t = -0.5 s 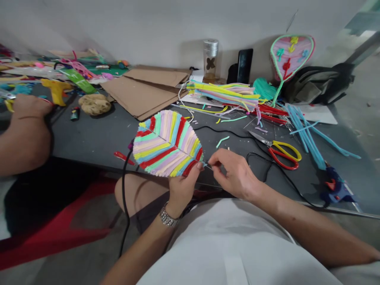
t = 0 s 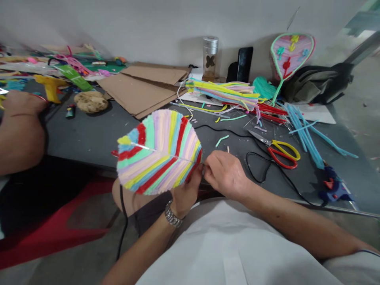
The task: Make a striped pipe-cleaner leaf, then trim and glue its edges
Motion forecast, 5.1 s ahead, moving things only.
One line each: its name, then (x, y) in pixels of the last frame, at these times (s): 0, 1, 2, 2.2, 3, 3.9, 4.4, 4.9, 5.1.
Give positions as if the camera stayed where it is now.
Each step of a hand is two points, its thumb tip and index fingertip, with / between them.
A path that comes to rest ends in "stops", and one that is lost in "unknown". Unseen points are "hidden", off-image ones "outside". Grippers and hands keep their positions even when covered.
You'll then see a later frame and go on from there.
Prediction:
striped pipe-cleaner leaf: (160, 152) (163, 143) (176, 135) (176, 137) (176, 139) (183, 142) (185, 141) (187, 161) (186, 163)
scissors with red and yellow handles: (276, 149) (276, 149) (276, 149) (276, 149) (276, 149) (276, 149) (276, 149) (274, 148) (267, 156)
right hand: (207, 165)/(209, 173) (204, 161)/(201, 165) (207, 162)/(210, 165) (207, 166)/(209, 169) (214, 165)/(211, 168) (210, 170)/(210, 175) (264, 155)/(267, 157) (283, 155)/(285, 151) unknown

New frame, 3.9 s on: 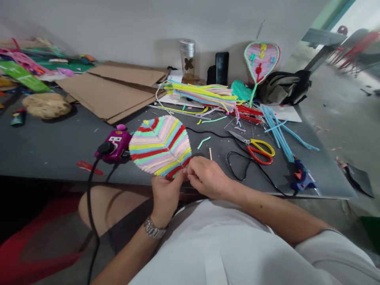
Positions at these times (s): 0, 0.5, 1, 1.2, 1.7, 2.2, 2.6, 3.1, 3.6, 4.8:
striped pipe-cleaner leaf: (161, 146) (163, 146) (166, 166) (165, 168) (168, 165) (173, 165) stops
scissors with red and yellow handles: (253, 147) (253, 147) (252, 147) (246, 155) (217, 193) (190, 184) (158, 168) (158, 171) (159, 170) (161, 170)
right hand: (191, 173)/(191, 178) (243, 153)/(245, 156) (261, 152)/(263, 148) unknown

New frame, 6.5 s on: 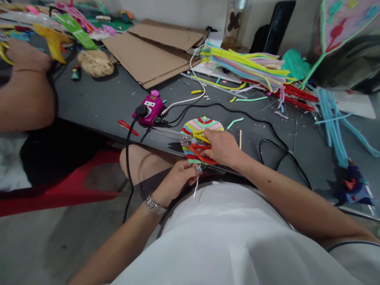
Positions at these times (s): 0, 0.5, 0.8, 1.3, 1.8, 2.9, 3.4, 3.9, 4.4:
scissors with red and yellow handles: (191, 142) (272, 121) (284, 120) stops
left hand: (202, 172)/(197, 177) (200, 167)/(200, 169) (203, 167)/(203, 168) (201, 165)/(201, 170) (201, 163)/(200, 169) (204, 167)/(204, 169) (208, 170)/(205, 175) (205, 166)/(202, 173) (203, 172)/(201, 177)
right hand: (202, 151)/(204, 142) (268, 126)/(275, 126) (285, 126)/(293, 125) (199, 154)/(204, 166) (198, 164)/(203, 164) (202, 164)/(207, 164) (204, 164)/(208, 162) (205, 163)/(211, 166) (209, 167)/(210, 168)

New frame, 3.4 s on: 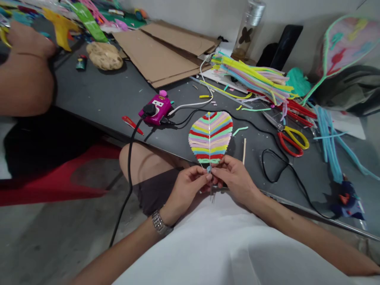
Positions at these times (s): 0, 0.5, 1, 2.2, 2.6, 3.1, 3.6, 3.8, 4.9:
striped pipe-cleaner leaf: (210, 137) (210, 140) (212, 140) (209, 143) (206, 142) (210, 146) (210, 144) (210, 144) (214, 145)
left hand: (214, 175)/(209, 180) (210, 171)/(207, 178) (208, 177)/(205, 183) (205, 168)/(206, 174) (206, 170)/(202, 179) (206, 171)/(201, 178) (209, 170)/(207, 175) (212, 172)/(208, 176) (212, 178)/(209, 179)
right hand: (210, 169)/(213, 167) (211, 168)/(216, 171) (214, 173)/(214, 174) (215, 175)/(216, 177) (212, 179)/(207, 177) (214, 175)/(215, 182) (233, 170)/(231, 170) (235, 175)/(235, 172) (238, 175)/(234, 179)

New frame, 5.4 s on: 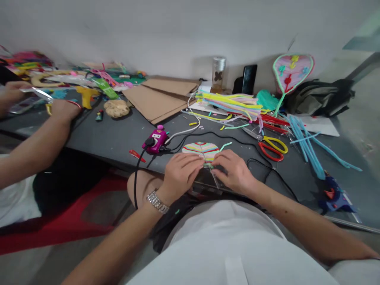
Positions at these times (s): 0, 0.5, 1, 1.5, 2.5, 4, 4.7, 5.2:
striped pipe-cleaner leaf: (201, 154) (218, 174) (226, 194) stops
left hand: (200, 166)/(207, 163) (217, 140)/(212, 131) (224, 168)/(220, 163) (222, 169)/(218, 165) (216, 164)/(214, 165) (227, 164)/(222, 165) (229, 162)/(223, 168) (229, 164)/(226, 169)
right hand: (212, 168)/(211, 168) (231, 139)/(228, 136) (231, 164)/(225, 163) (229, 166)/(223, 164) (224, 164)/(220, 164) (229, 164)/(226, 165) (233, 164)/(229, 165) (234, 164)/(229, 165)

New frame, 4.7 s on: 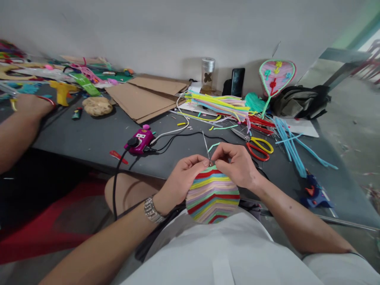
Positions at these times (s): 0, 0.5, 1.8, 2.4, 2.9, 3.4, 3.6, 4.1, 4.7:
left hand: (214, 162)/(209, 168) (214, 163)/(211, 168) (209, 162)/(208, 163) (205, 164)/(203, 165) (205, 163)/(201, 166) (212, 163)/(208, 163) stops

